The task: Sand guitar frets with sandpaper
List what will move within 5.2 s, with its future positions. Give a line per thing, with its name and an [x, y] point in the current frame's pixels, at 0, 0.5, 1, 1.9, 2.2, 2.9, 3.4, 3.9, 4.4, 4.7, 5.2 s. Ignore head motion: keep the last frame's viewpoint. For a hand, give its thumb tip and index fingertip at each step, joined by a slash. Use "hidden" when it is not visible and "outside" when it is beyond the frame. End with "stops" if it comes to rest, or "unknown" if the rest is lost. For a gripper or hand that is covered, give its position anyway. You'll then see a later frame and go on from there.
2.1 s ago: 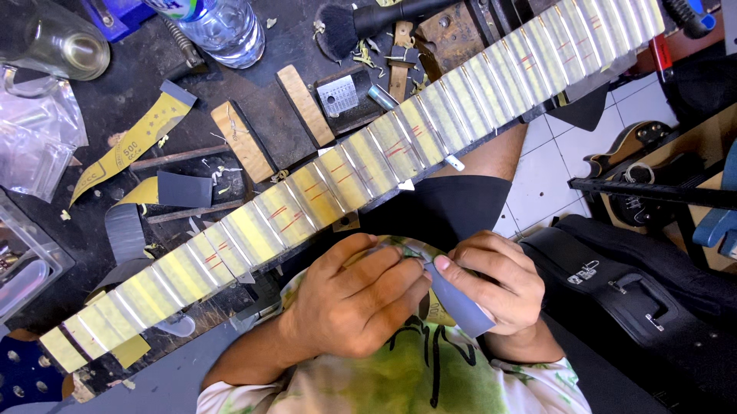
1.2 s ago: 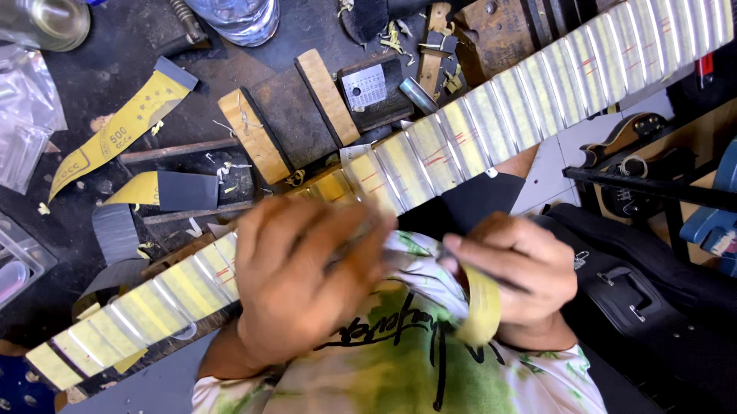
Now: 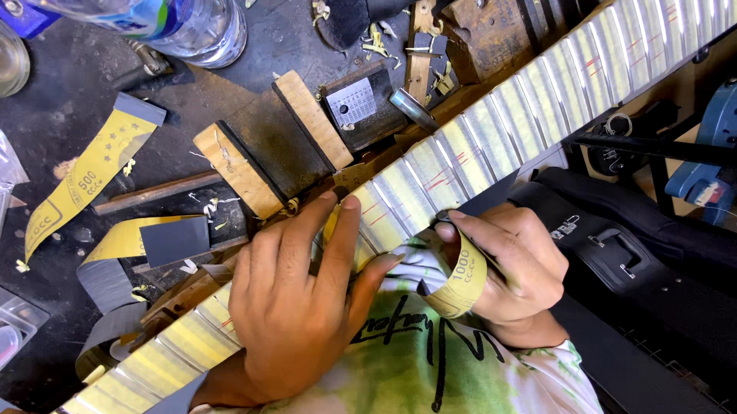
yellow-backed 1000-grit sandpaper strip: [465, 274] [398, 214] [438, 271] [439, 266] [402, 212] [416, 235] [398, 213] [396, 213] [393, 207] [445, 260] [448, 260]
left hand: [395, 257]/[353, 204] [383, 267]/[352, 206] [395, 258]/[353, 206] [393, 262]/[356, 211] [386, 269]/[355, 212] [389, 265]/[353, 212] [381, 273]/[353, 211] [381, 275]/[354, 211] [383, 270]/[355, 214] [397, 259]/[355, 212] [398, 256]/[357, 210]
right hand: [434, 229]/[456, 213] [385, 182]/[406, 152] [409, 262]/[438, 198] [419, 242]/[440, 199] [392, 217]/[417, 158] [421, 238]/[429, 170] [401, 204]/[419, 154] [398, 207]/[419, 151] [403, 179]/[414, 142] [419, 250]/[450, 201] [427, 229]/[452, 203]

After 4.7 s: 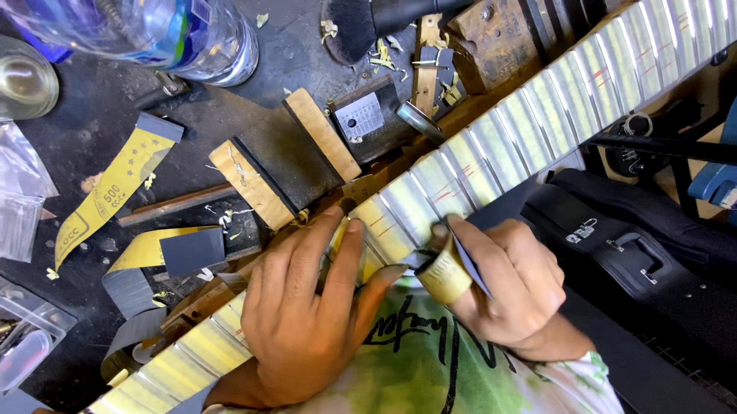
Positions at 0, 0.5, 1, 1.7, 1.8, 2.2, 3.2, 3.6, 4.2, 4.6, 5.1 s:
yellow-backed 1000-grit sandpaper strip: [447, 271] [450, 271] [472, 284] [461, 280] [468, 297] [396, 220] [388, 218] [409, 243] [386, 214] [425, 257] [437, 256]
left hand: [399, 271]/[358, 225] [400, 267]/[360, 222] [402, 268]/[363, 222] [401, 272]/[364, 223] [401, 270]/[362, 224] [379, 282]/[359, 225] [369, 280]/[362, 226] [371, 271]/[361, 226] [370, 274]/[359, 227] [391, 264]/[363, 227] [396, 266]/[364, 224]
right hand: [421, 261]/[453, 212] [430, 240]/[454, 214] [449, 255]/[473, 234] [437, 248]/[457, 224] [437, 249]/[450, 228] [390, 191]/[411, 166] [399, 207]/[411, 169] [404, 222]/[421, 181] [398, 194]/[409, 163] [425, 242]/[433, 191] [429, 244]/[440, 191]

